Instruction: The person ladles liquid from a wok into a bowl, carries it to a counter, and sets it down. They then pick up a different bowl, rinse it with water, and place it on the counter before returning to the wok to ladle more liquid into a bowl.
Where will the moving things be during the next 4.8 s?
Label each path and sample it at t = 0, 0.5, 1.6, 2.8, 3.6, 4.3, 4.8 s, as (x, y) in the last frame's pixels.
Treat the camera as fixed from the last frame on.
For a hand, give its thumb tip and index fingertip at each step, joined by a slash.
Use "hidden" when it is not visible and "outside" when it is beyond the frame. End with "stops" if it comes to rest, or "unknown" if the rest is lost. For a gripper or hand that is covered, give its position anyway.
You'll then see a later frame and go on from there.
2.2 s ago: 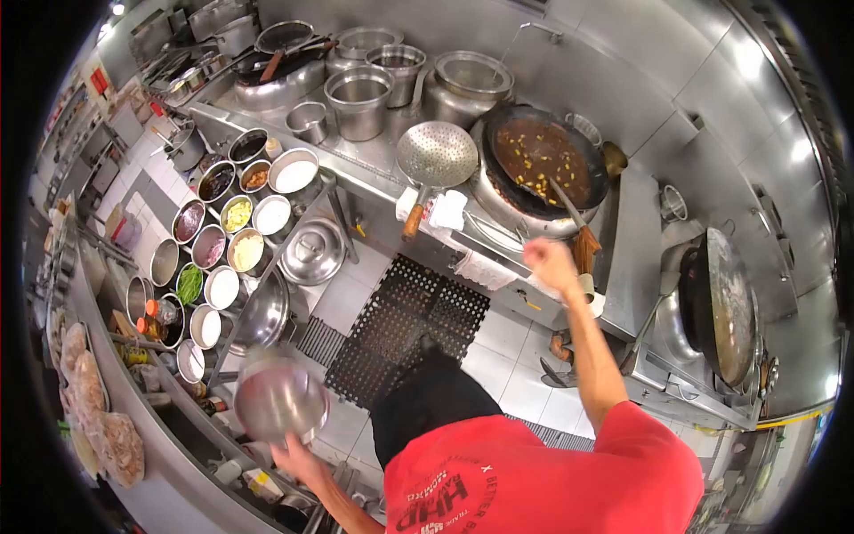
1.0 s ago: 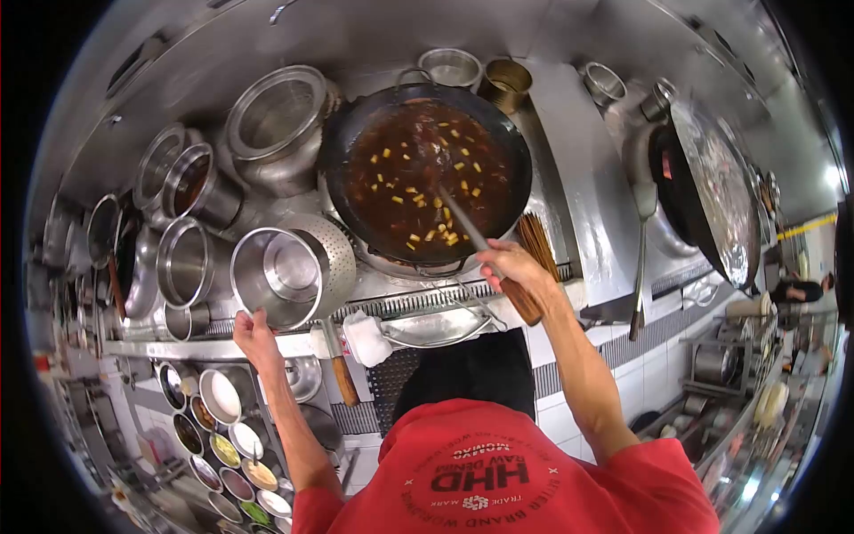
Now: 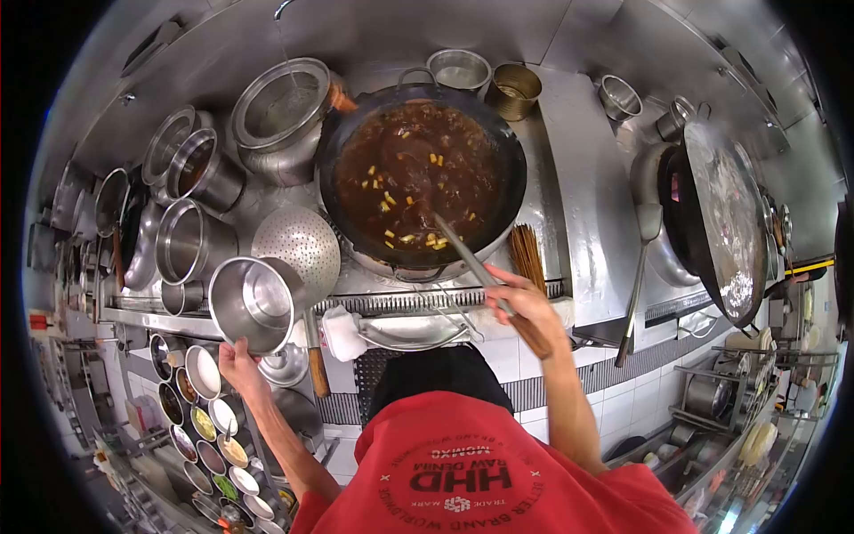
steel sauce container: (255, 304) (247, 323) (250, 310) (323, 235) (346, 226) (341, 236) (341, 234)
long ladle with wooden handle: (464, 254) (472, 255) (458, 263) (431, 252) (411, 288) (502, 234) (465, 252)
left hand: (237, 321)/(236, 340) (232, 343)/(235, 356) (230, 324)/(229, 345) (293, 247)/(289, 250) (315, 226)/(312, 221) (307, 233)/(302, 226) (305, 236)/(301, 230)
right hand: (491, 288)/(489, 263) (486, 286)/(486, 259) (480, 294)/(481, 269) (455, 292)/(456, 289) (462, 378)/(460, 333) (506, 263)/(513, 244) (499, 294)/(485, 283)

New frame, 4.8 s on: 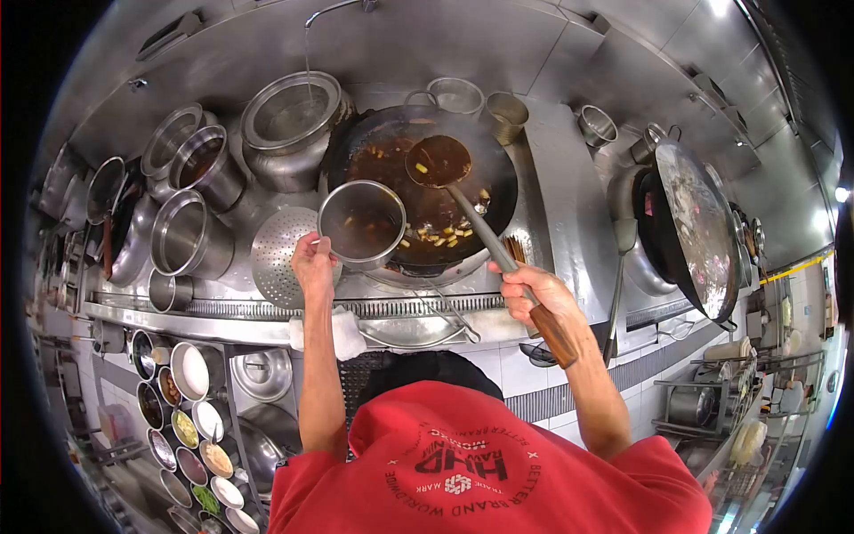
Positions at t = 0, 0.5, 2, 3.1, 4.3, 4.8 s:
long ladle with wooden handle: (483, 232) (446, 260) (456, 240) (466, 264) (455, 236) (467, 248)
right hand: (510, 272)/(495, 266) (492, 327)/(477, 307) (504, 291)/(481, 279) (469, 289)/(463, 284) (507, 318)/(500, 277) (473, 267)/(463, 261)

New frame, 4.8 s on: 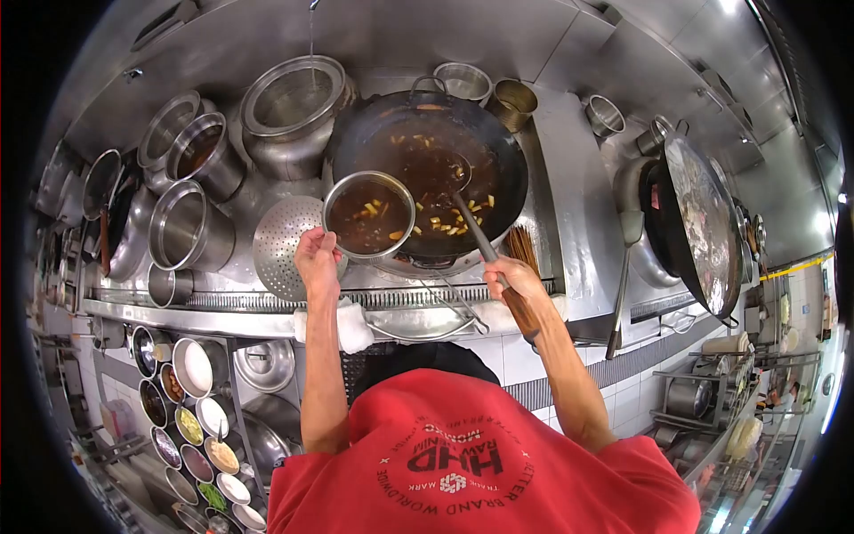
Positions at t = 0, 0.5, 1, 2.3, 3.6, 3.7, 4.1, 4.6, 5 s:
steel sauce container: (368, 215) (366, 216) (366, 217) (364, 217) outside outside outside outside outside
long ladle with wooden handle: (480, 240) (476, 240) (465, 243) (451, 253) stops
left hand: (333, 220)/(328, 216) (330, 221)/(325, 219) (330, 221)/(326, 220) (328, 231)/(325, 229) outside outside outside outside outside
right hand: (486, 259)/(476, 253) (518, 305)/(493, 284) (498, 330)/(485, 301) (357, 159)/(364, 171) (178, 508)/(176, 497) outside/(187, 528) outside outside outside

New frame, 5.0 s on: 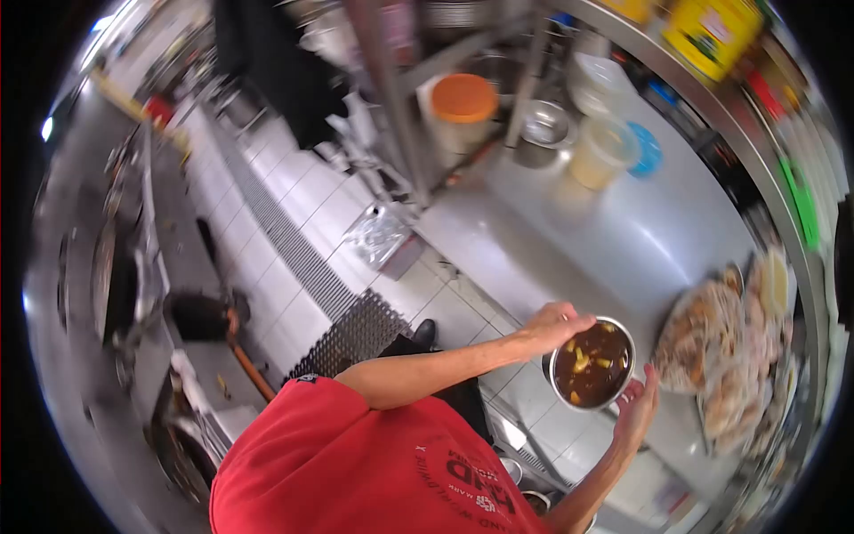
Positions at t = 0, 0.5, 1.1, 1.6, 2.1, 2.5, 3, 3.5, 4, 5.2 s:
steel sauce container: (590, 363) (383, 275) (203, 170) (175, 123) (168, 91) (166, 69) (175, 43) (193, 39) (207, 45) (202, 40)
left hand: (594, 314)/(579, 325) (345, 256)/(351, 252) (193, 183)/(193, 182) (170, 134)/(171, 133) (164, 99)/(165, 98) (163, 73)/(163, 73) (172, 46)/(173, 45) (192, 39)/(192, 38) (205, 44)/(206, 43) (194, 37)/(197, 35)
right hand: (653, 369)/(646, 361) (445, 265)/(462, 243) (227, 144)/(238, 131) (191, 104)/(198, 95) (181, 77)/(186, 70) (176, 56)/(181, 50) (182, 34)/(186, 29) (202, 32)/(206, 28) (215, 41)/(220, 38) (203, 45)/(206, 44)

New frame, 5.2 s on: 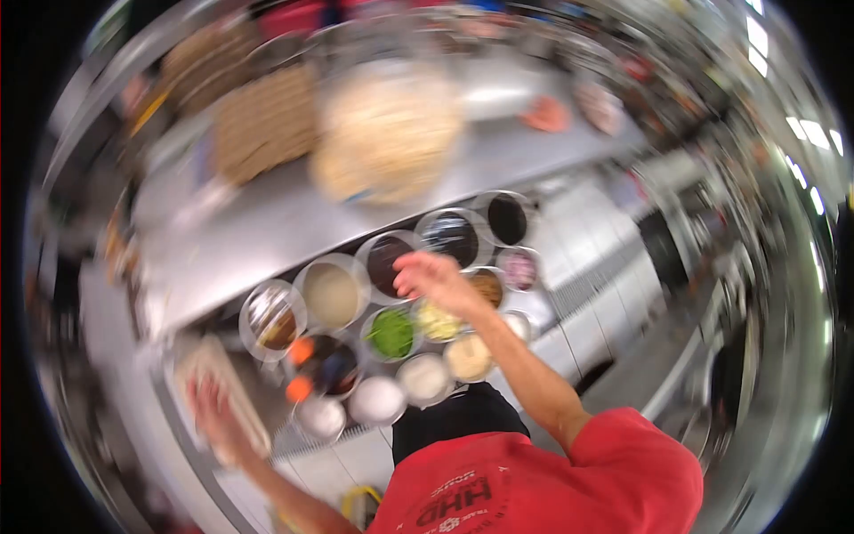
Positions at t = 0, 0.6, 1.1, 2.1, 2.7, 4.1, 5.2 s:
deep steel container: hidden hidden hidden hidden (752, 169) (746, 158) (728, 148)
round steel bowl: hidden hidden hidden hidden (753, 169) (742, 160) (730, 138)
left hand: (200, 371)/(189, 351) (642, 288)/(638, 279) (680, 246)/(677, 242) (694, 206)/(691, 203) (735, 188)/(730, 185) (739, 159)/(738, 159) (723, 152)/(720, 152)
right hand: (406, 276)/(398, 268) (702, 329)/(700, 317) (778, 279)/(775, 262) (734, 246)/(730, 253) (747, 248)/(741, 251) (734, 169)/(735, 167) (730, 139)/(731, 141)

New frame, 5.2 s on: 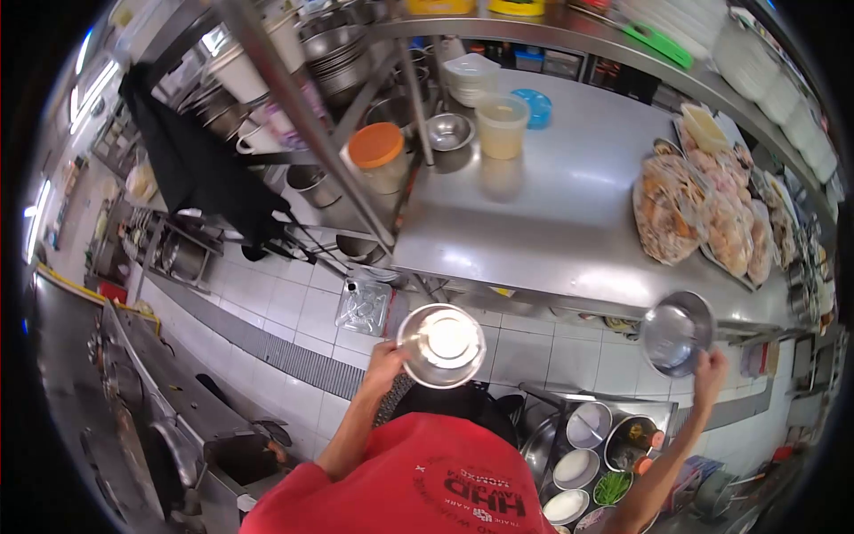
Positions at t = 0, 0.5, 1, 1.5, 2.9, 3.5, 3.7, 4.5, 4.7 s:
deep steel container: (440, 346) (300, 326) (320, 278) (326, 292) (285, 332) (342, 266) (363, 222) hidden hidden
round steel bowl: (677, 334) (458, 214) (449, 196) (449, 196) (449, 196) (449, 196) (449, 196) hidden hidden
small steel pot: hidden hidden (400, 91) (401, 101) (507, 198) (496, 193) (496, 193) hidden hidden
large steel pot: (315, 184) (315, 184) (315, 184) (315, 184) (315, 184) (300, 181) (304, 179) (292, 513) outside
plastic jar with orange lid: (379, 156) (379, 156) (379, 152) (395, 177) (395, 177) hidden hidden hidden hidden
left hand: (416, 340)/(422, 335) (287, 341)/(288, 335) (305, 300)/(304, 295) (317, 325)/(316, 322) (286, 348)/(288, 344) (373, 294)/(379, 292) (392, 264)/(395, 268) (306, 521)/(302, 517) outside
right hand: (701, 345)/(700, 355) (484, 203)/(490, 207) (372, 123)/(377, 125) (375, 116)/(376, 118) (500, 218)/(508, 203) (301, 164)/(314, 165) (318, 174)/(325, 175) (307, 487)/(308, 485) outside

